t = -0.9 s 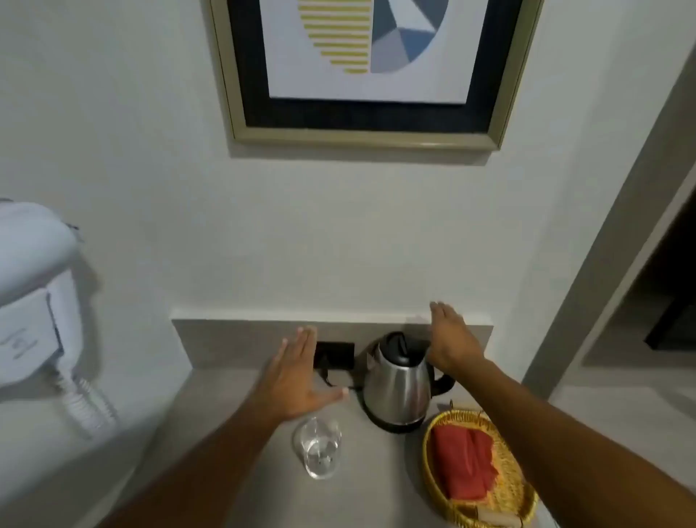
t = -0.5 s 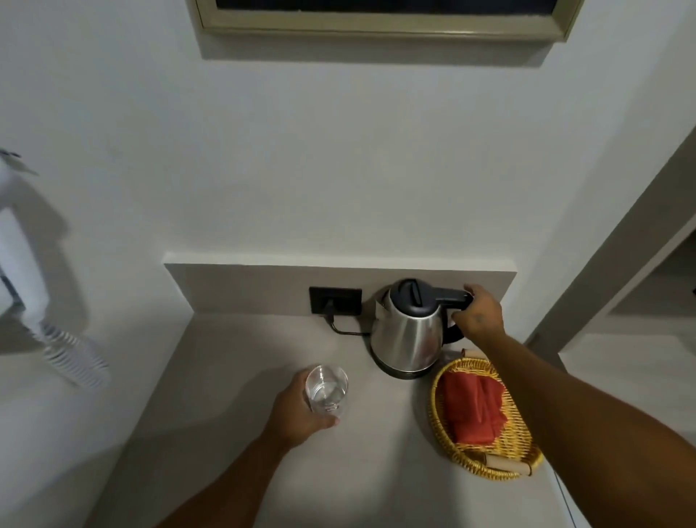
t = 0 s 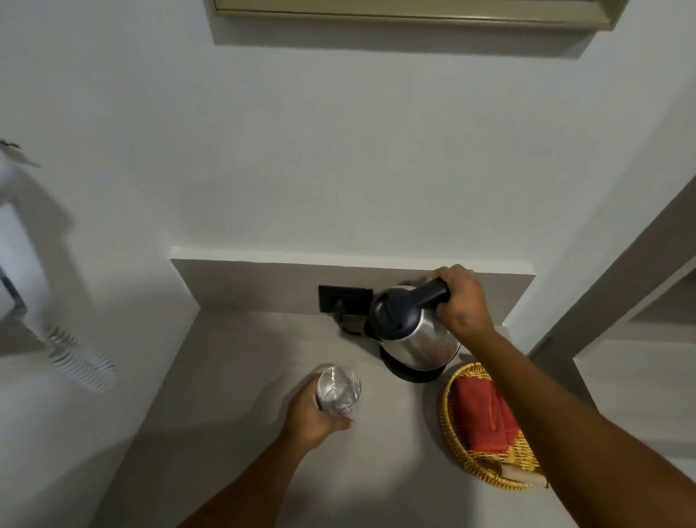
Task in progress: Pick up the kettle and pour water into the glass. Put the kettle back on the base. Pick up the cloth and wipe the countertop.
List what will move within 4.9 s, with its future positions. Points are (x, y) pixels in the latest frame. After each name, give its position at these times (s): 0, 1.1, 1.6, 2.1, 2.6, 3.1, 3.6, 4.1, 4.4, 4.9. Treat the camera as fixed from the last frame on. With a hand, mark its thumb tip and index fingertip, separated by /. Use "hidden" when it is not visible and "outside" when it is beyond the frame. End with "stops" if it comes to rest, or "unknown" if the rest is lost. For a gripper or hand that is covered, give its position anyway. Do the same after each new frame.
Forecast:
stainless steel electric kettle: (413, 327) (385, 311) (390, 294) (397, 306) (424, 330) stops
clear drinking glass: (338, 391) (338, 390) (337, 391) (338, 391) (336, 392) (337, 393) (338, 393) (338, 393) (338, 391) (284, 391)
red cloth: (484, 414) (484, 414) (484, 414) (484, 414) (484, 414) (484, 414) (488, 401) (481, 393) (448, 393) (326, 411)
left hand: (350, 431)/(333, 380) (348, 428)/(334, 386) (350, 430)/(337, 386) (351, 430)/(337, 387) (349, 431)/(337, 384) (347, 431)/(340, 389) (350, 426)/(339, 378) (348, 424)/(321, 377) (358, 427)/(332, 370) (302, 418)/(295, 380)
right hand: (435, 303)/(427, 289) (364, 304)/(356, 299) (364, 282)/(359, 283) (382, 292)/(374, 287) (457, 311)/(447, 291) (466, 307)/(461, 293) (450, 396)/(476, 379) (454, 396)/(474, 378) (430, 400)/(451, 376) (305, 440)/(311, 409)

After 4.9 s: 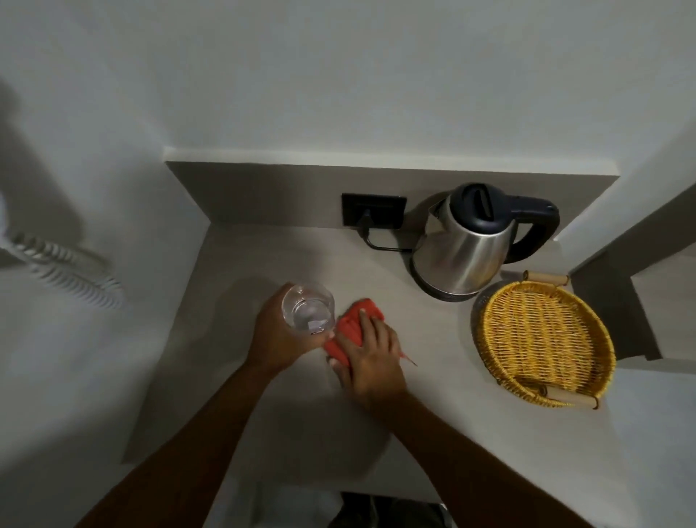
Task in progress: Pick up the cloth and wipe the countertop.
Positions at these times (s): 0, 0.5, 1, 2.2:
clear drinking glass: (309, 310) (281, 307) (318, 312) (365, 312)
red cloth: (355, 330) (370, 357) (390, 299) (526, 314)
left hand: (330, 336)/(321, 299) (307, 338)/(289, 296) (343, 342)/(321, 299) (384, 350)/(362, 312)
right hand: (333, 357)/(338, 327) (355, 388)/(358, 358) (376, 318)/(382, 292) (495, 313)/(514, 299)

